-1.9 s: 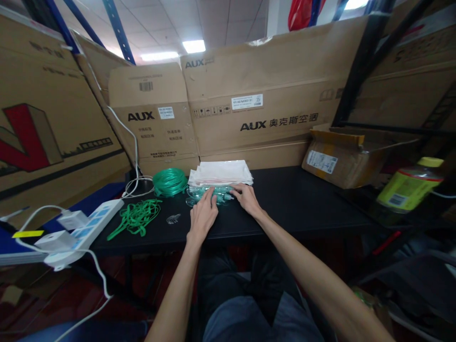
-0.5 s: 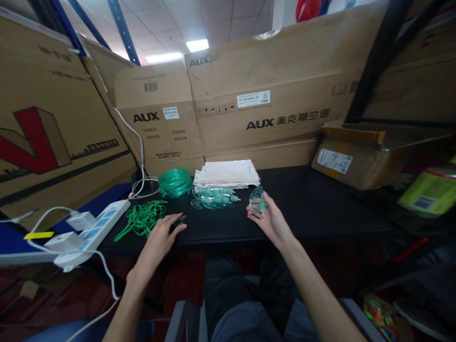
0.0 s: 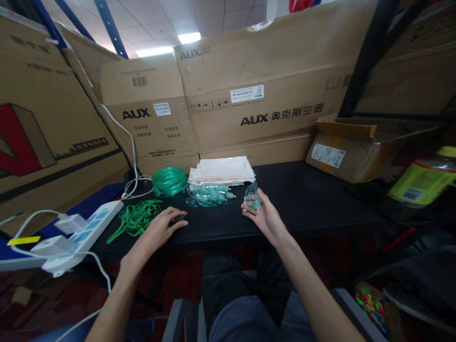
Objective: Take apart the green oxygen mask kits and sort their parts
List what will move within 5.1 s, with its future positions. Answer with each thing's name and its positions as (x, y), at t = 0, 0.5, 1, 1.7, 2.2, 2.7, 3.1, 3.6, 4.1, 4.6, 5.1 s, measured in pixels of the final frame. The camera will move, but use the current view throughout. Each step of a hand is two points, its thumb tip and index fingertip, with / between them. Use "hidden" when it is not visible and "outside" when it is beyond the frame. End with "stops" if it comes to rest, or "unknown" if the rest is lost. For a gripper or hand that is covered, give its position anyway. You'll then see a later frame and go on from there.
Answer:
clear green oxygen mask: (252, 198) (250, 200) (243, 207) (241, 208) (240, 208) (243, 212) (244, 208) (244, 208) (242, 207) (238, 208) (244, 205)
metal nose clip: hidden (178, 217) (210, 209) (230, 203) (230, 203) (234, 207) (234, 203) (235, 204) (237, 203) (235, 204) (238, 203)
left hand: (188, 220)/(188, 215) (188, 218)/(188, 213) (216, 211)/(213, 203) (236, 206)/(236, 196) (235, 207)/(236, 198) (234, 209)/(239, 199) (235, 208)/(238, 199) (235, 207)/(239, 199) (234, 200)/(230, 205) (234, 203)/(237, 209) (236, 205)/(234, 203)
right hand: (257, 188)/(248, 199) (254, 189)/(245, 199) (240, 198)/(239, 206) (238, 210)/(236, 211) (237, 213)/(235, 213) (240, 206)/(236, 209) (241, 205)/(235, 204) (242, 204)/(239, 206) (240, 208)/(237, 206) (239, 210)/(236, 202) (239, 215)/(239, 200)

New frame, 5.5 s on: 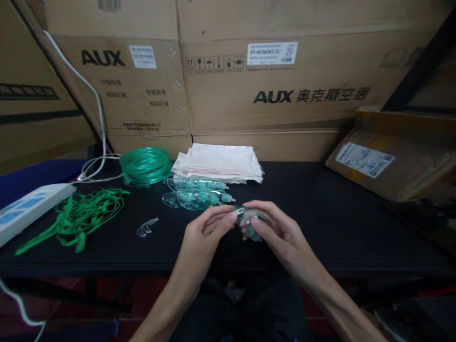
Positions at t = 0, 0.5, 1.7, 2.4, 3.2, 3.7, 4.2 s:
metal nose clip: (240, 212) (241, 214) (241, 214) (241, 216) (239, 215) (240, 215) (249, 224)
left hand: (239, 215)/(235, 211) (239, 217)/(238, 208) (239, 217)/(237, 211) (239, 217)/(239, 219) (238, 216)/(240, 220) (238, 215)/(240, 219) (244, 222)/(243, 212)
right hand: (251, 220)/(244, 209) (247, 223)/(247, 217) (244, 223)/(244, 217) (245, 226)/(242, 223) (242, 226)/(241, 221) (242, 228)/(241, 221) (255, 221)/(252, 226)

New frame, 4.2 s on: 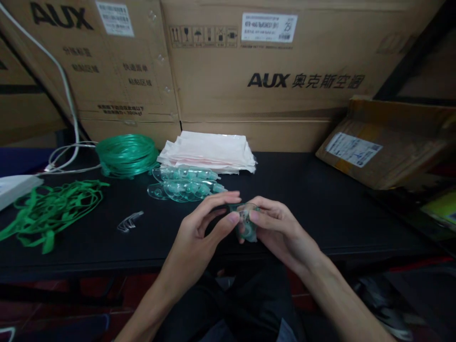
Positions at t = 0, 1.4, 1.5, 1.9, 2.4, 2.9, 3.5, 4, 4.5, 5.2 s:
clear green oxygen mask: (246, 222) (234, 218) (233, 215) (226, 222) (221, 228) (224, 226) (227, 222) (224, 227) (218, 229) (225, 234)
metal nose clip: (242, 215) (231, 212) (232, 211) (232, 211) (229, 215) (230, 219) (233, 216) (231, 220) (228, 220) (232, 223)
left hand: (236, 213)/(236, 202) (220, 217)/(220, 223) (220, 217)/(220, 220) (224, 217)/(228, 214) (219, 216)/(227, 212) (224, 219)/(229, 216) (222, 216)/(229, 214) (227, 218)/(233, 215) (226, 218)/(230, 220) (225, 223)/(237, 218)
right hand: (249, 211)/(246, 217) (236, 229)/(233, 206) (242, 224)/(232, 205) (246, 225)/(232, 211) (240, 230)/(226, 221) (243, 225)/(232, 210) (238, 232)/(243, 223) (239, 232)/(238, 230) (241, 231)/(237, 236) (243, 220)/(247, 237)

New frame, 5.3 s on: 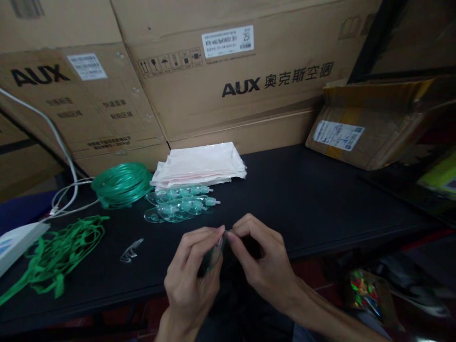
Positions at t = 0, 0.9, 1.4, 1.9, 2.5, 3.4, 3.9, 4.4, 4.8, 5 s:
clear green oxygen mask: (216, 253) (210, 246) (214, 250) (247, 229) (246, 229) (263, 210) (257, 260) outside (253, 255) (251, 243)
green elastic strap: hidden hidden hidden hidden outside (225, 243) (193, 255) (194, 250) (198, 238) (225, 243)
left hand: (216, 241)/(224, 236) (213, 240)/(220, 233) (218, 239)/(225, 232) (103, 235)/(109, 230) outside (195, 244)/(198, 247) (186, 244)/(187, 249) (183, 242)/(186, 249) (186, 244)/(181, 248) (222, 247)/(225, 239)
right hand: (231, 233)/(237, 252) (224, 239)/(221, 255) (225, 237)/(218, 249) (244, 214)/(239, 221) (245, 213)/(236, 221) (265, 194)/(257, 202) (244, 235)/(242, 260) outside (239, 223)/(227, 248) (238, 218)/(233, 234)

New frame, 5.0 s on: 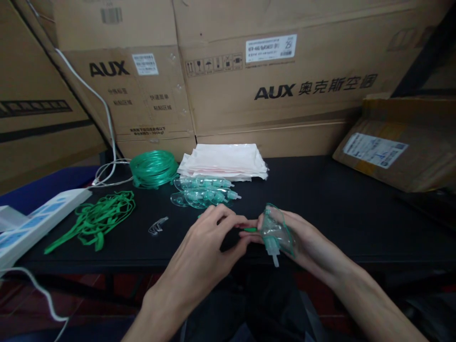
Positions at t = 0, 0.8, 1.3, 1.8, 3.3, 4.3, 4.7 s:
clear green oxygen mask: (276, 233) (269, 232) (262, 229) (271, 213) (262, 213) (258, 231) (257, 232)
green elastic strap: (249, 230) (252, 217) (245, 221) (235, 224) (220, 219) (224, 228) (194, 223)
left hand: (244, 235)/(248, 228) (251, 218)/(254, 216) (247, 211)/(246, 216) (248, 210)/(250, 212) (242, 211)/(244, 212) (252, 220)/(258, 211) (254, 222)/(256, 211)
right hand: (266, 208)/(257, 223) (262, 207)/(251, 219) (259, 203)/(244, 210) (261, 201)/(265, 206) (259, 210)/(259, 210) (256, 212)/(256, 211) (255, 214)/(256, 216)

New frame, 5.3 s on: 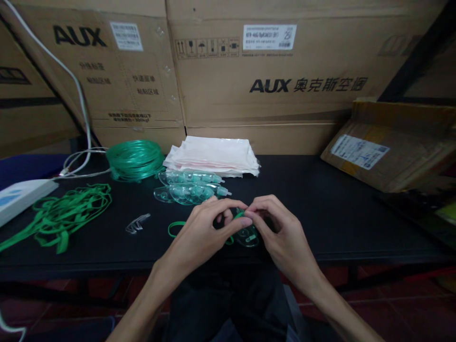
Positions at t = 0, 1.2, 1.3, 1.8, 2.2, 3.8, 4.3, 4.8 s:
clear green oxygen mask: (246, 233) (243, 233) (243, 232) (241, 226) (241, 226) (258, 218) (258, 213) (258, 211)
green elastic strap: (229, 233) (225, 222) (226, 221) (219, 219) (198, 237) hidden (213, 217) (214, 222)
left hand: (248, 219)/(248, 210) (236, 222)/(239, 216) (237, 222)/(241, 216) (227, 212)/(230, 205) (206, 211)/(223, 208) unknown
right hand: (249, 212)/(248, 217) (278, 207)/(277, 213) (274, 209)/(274, 216) (244, 242)/(239, 212) (244, 246)/(237, 215) (246, 236)/(244, 209) (258, 201)/(249, 206) (261, 198)/(250, 209)

